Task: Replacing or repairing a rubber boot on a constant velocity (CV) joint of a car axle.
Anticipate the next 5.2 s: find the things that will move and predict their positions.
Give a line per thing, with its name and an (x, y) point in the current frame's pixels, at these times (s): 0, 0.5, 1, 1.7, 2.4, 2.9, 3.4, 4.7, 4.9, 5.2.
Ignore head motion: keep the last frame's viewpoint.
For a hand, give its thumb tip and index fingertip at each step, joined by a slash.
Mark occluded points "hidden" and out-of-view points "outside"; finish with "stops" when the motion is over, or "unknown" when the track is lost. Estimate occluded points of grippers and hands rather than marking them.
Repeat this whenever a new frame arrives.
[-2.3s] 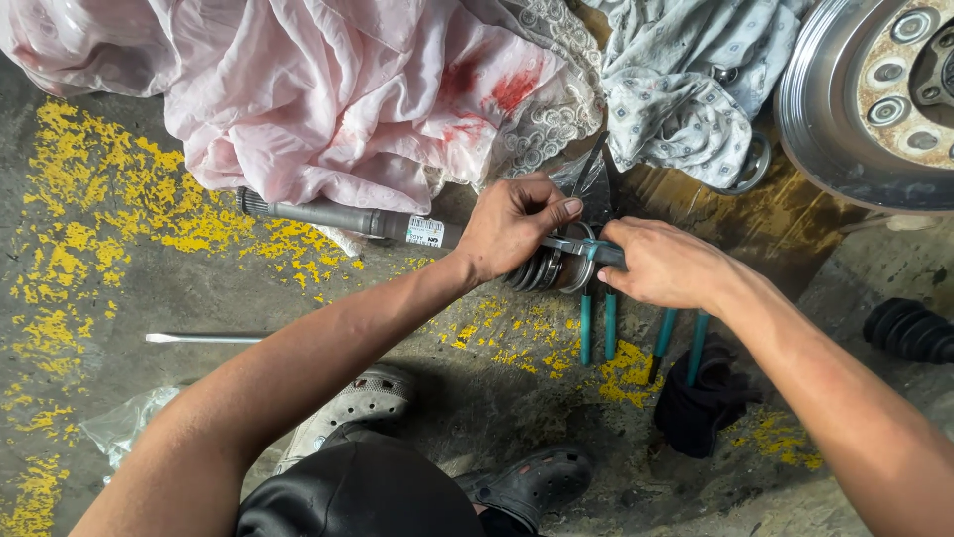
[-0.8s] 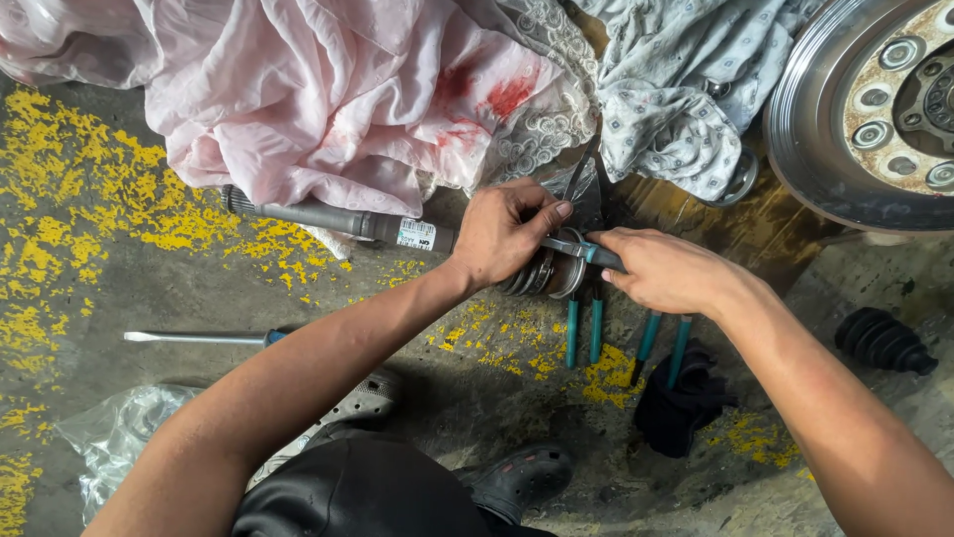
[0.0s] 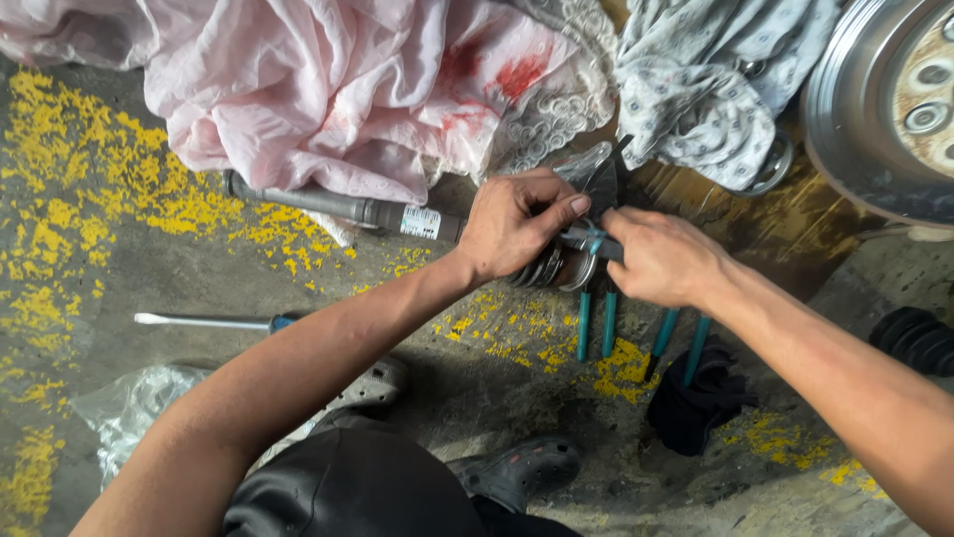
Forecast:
teal-handled combination pliers: (601, 246) (605, 261) (597, 253) (590, 246) (631, 241) (577, 216) (578, 218) (571, 213) (569, 210) (582, 228)
CV axle shaft with black rubber boot: (447, 227) (450, 235) (446, 239) (444, 234) (442, 249) (420, 224) (422, 214) (423, 214) (419, 208) (424, 206)
left hand: (581, 203)/(567, 212) (535, 195)/(542, 182) (527, 194)/(532, 185) (524, 182)/(529, 179) (461, 220)/(454, 177) (515, 251)/(497, 179) (523, 241)/(504, 181) stops
right hand: (611, 263)/(611, 240) (619, 282)/(620, 281) (611, 263)/(610, 240) (608, 262)/(609, 217) (665, 267)/(641, 188) (606, 233)/(591, 178) (595, 243)/(593, 187) (593, 244)/(589, 216) (598, 213)/(595, 183) (600, 254)/(584, 251)

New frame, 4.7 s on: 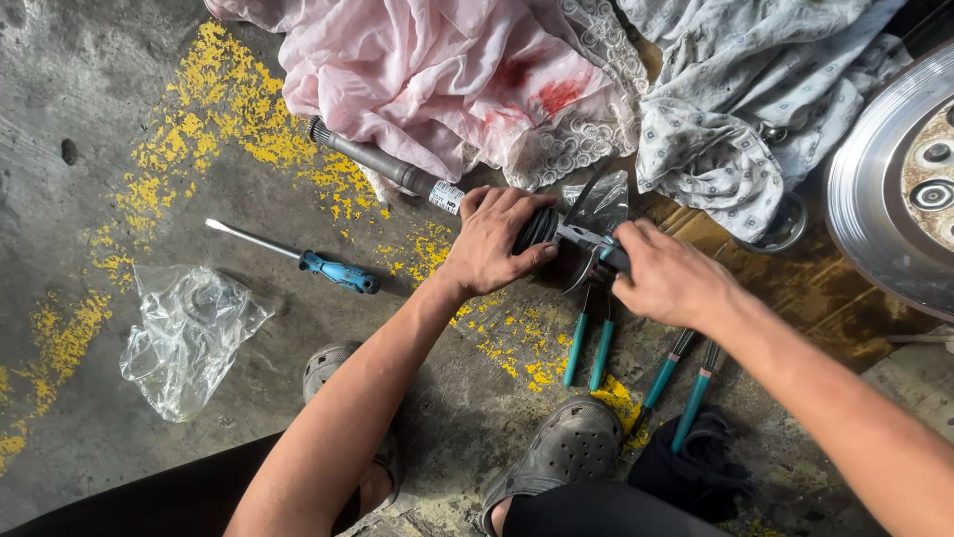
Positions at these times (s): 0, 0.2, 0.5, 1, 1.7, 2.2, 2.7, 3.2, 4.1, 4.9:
right hand: (623, 286)/(626, 259) (634, 256)/(636, 227) (625, 293)/(612, 290) (624, 282)/(619, 270) (623, 287)/(609, 284) (619, 296)/(608, 291) (625, 262)/(625, 237) (616, 284)/(613, 268) (619, 271)/(614, 249) (619, 258)/(622, 222)

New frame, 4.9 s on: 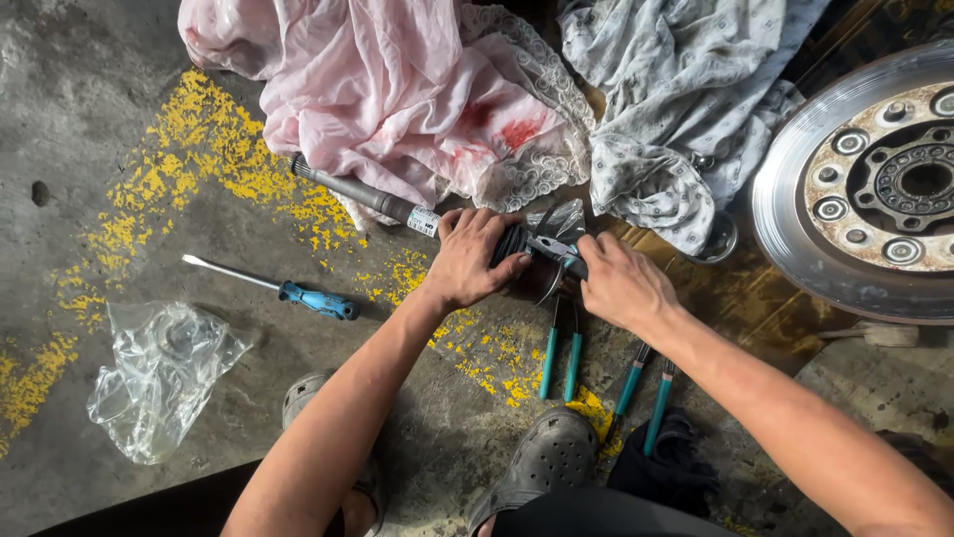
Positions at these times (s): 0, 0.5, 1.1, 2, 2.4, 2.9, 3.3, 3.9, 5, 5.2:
right hand: (588, 283)/(589, 250) (585, 288)/(587, 268) (589, 290)/(586, 265) (603, 291)/(582, 294) (588, 301)/(579, 300) (596, 303)/(580, 306) (595, 302)/(582, 306) (599, 280)/(591, 255) (591, 286)/(583, 267) (601, 304)/(580, 307)

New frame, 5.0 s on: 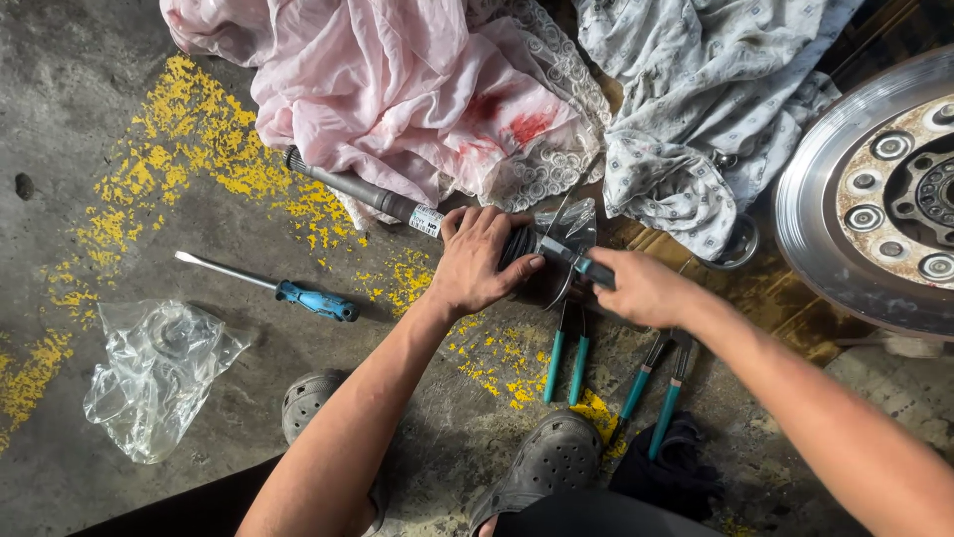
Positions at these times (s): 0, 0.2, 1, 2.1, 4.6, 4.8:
left hand: (542, 266)/(525, 220) (545, 268)/(526, 218) (540, 264)/(523, 222) (540, 266)/(523, 215) (524, 284)/(505, 249) (526, 257)/(508, 214)
right hand: (604, 289)/(596, 268) (616, 312)/(594, 314) (601, 295)/(591, 277) (615, 307)/(590, 305) (527, 345)/(528, 323) (606, 290)/(591, 292)

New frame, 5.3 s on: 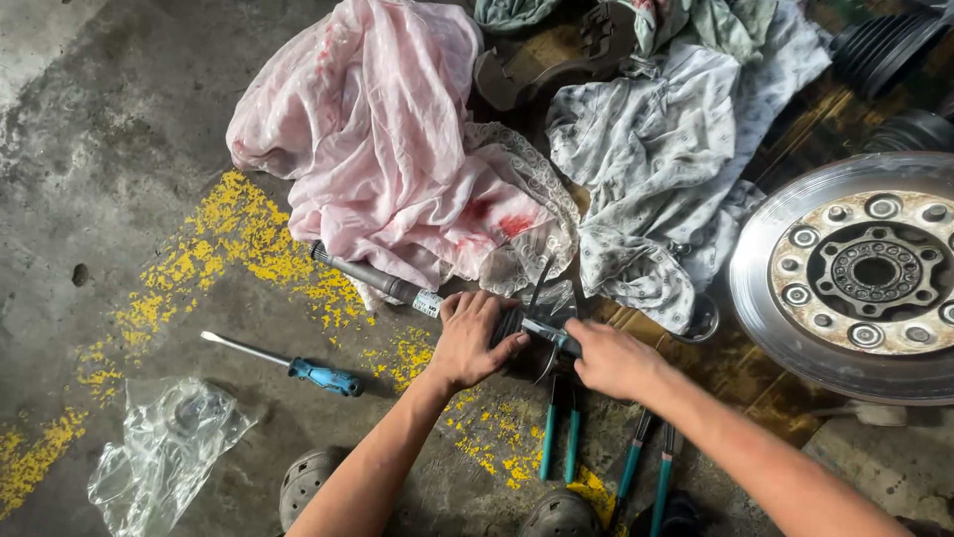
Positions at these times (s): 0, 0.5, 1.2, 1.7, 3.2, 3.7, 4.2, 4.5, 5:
teal-handled combination pliers: (563, 340) (578, 357) (575, 349) (571, 331) (597, 318) (598, 355) (566, 367) stops
left hand: (527, 339)/(512, 300) (526, 343)/(511, 303) (528, 342)/(512, 305) (529, 340)/(512, 305) (525, 347)/(510, 307) (515, 366)/(515, 307) stops
right hand: (579, 370)/(575, 353) (593, 382)/(573, 384) (589, 374)/(577, 377) (585, 353)/(586, 314) (592, 347)/(586, 339) (626, 379)/(609, 344) (578, 386)/(572, 348) (574, 383)/(572, 354) (572, 388)/(573, 369)

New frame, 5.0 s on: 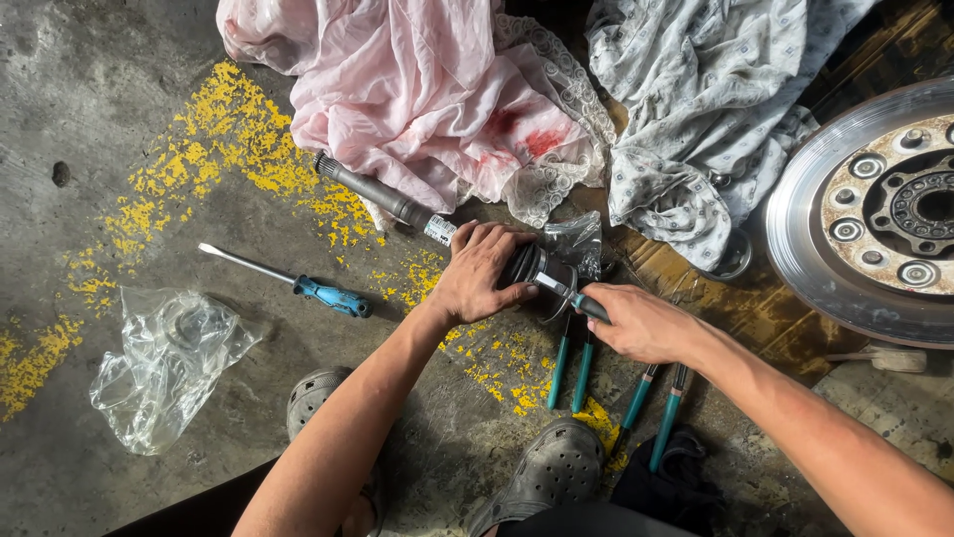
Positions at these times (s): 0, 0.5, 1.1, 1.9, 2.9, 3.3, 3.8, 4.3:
teal-handled combination pliers: (584, 303) (588, 311) (610, 296) (590, 270) (581, 263) (605, 261) (653, 273) (657, 268)
left hand: (536, 295)/(530, 235) (535, 296)/(529, 235) (530, 301)/(530, 234) (531, 290)/(529, 235) (527, 281)/(528, 256) (530, 280)/(529, 259) stops
right hand: (590, 322)/(591, 302) (586, 337)/(578, 333) (632, 323)/(611, 273) (630, 285)/(605, 234) (616, 262)/(606, 236) (642, 271)/(633, 230) (678, 304)/(680, 255) (672, 300)/(683, 251)

